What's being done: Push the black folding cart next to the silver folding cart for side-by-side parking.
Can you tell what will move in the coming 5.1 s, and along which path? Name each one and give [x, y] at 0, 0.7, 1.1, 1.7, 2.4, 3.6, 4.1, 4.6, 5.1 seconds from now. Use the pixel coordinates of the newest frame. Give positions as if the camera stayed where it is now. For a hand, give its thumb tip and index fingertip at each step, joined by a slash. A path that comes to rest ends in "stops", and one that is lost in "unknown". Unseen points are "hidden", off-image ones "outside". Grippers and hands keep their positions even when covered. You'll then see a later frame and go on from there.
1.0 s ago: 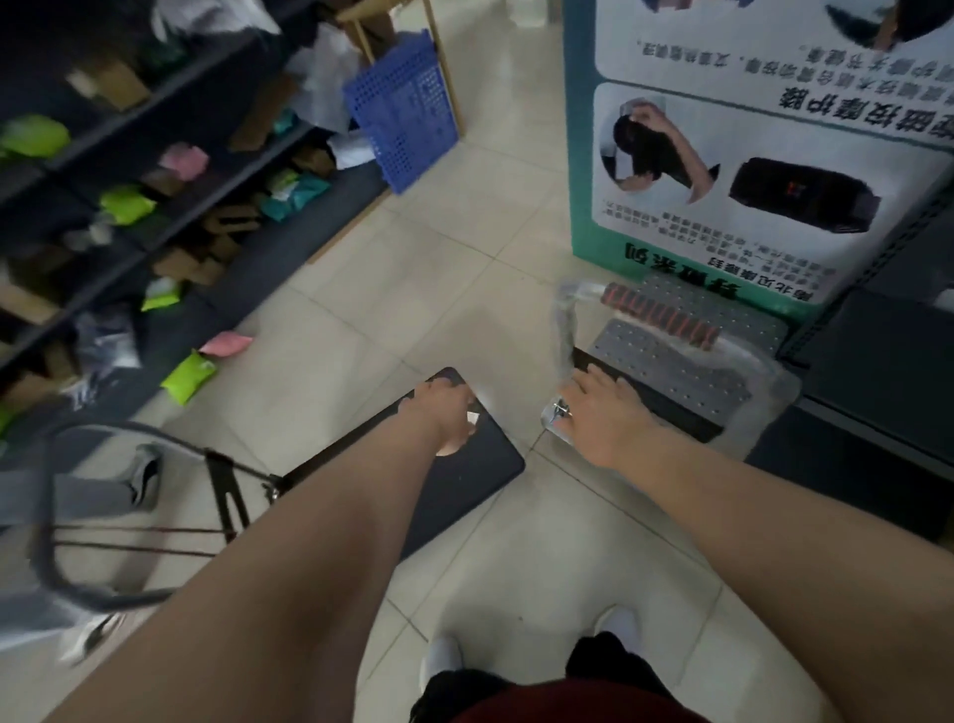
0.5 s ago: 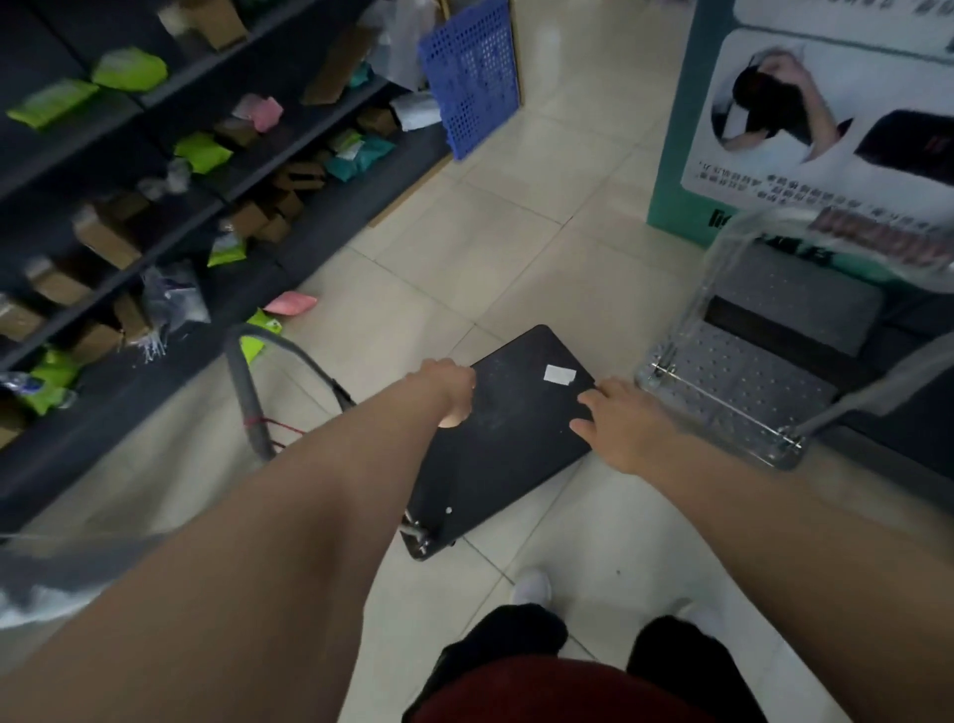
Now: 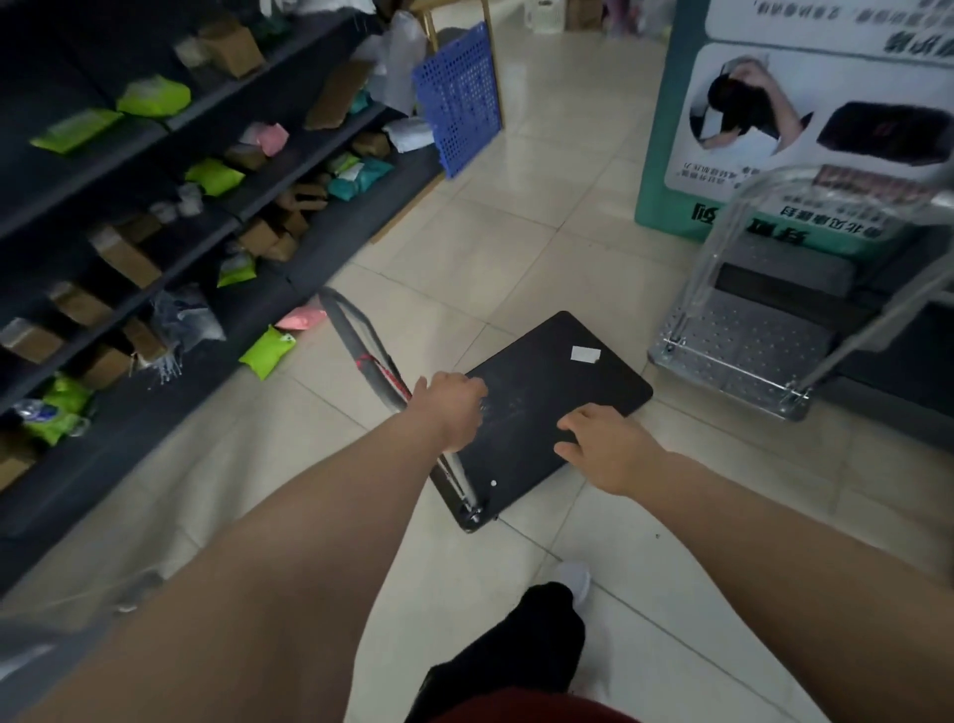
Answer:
black folding cart: [519, 410] [393, 364] [392, 354] [465, 383] [488, 359] [535, 226] [585, 185] [602, 146] [618, 124]
left hand: [472, 413]/[476, 389] [307, 327]/[345, 303] [343, 326]/[365, 307] [439, 409]/[441, 399] [443, 371]/[449, 363] [513, 227]/[521, 229] [550, 188]/[558, 190] [577, 146]/[583, 152] [607, 125]/[609, 131]
right hand: [557, 442]/[563, 423] [348, 372]/[374, 363] [397, 378]/[403, 355] [534, 456]/[510, 417] [549, 396]/[525, 358] [572, 249]/[570, 232] [610, 204]/[608, 188] [631, 164]/[630, 153] [664, 143]/[659, 132]

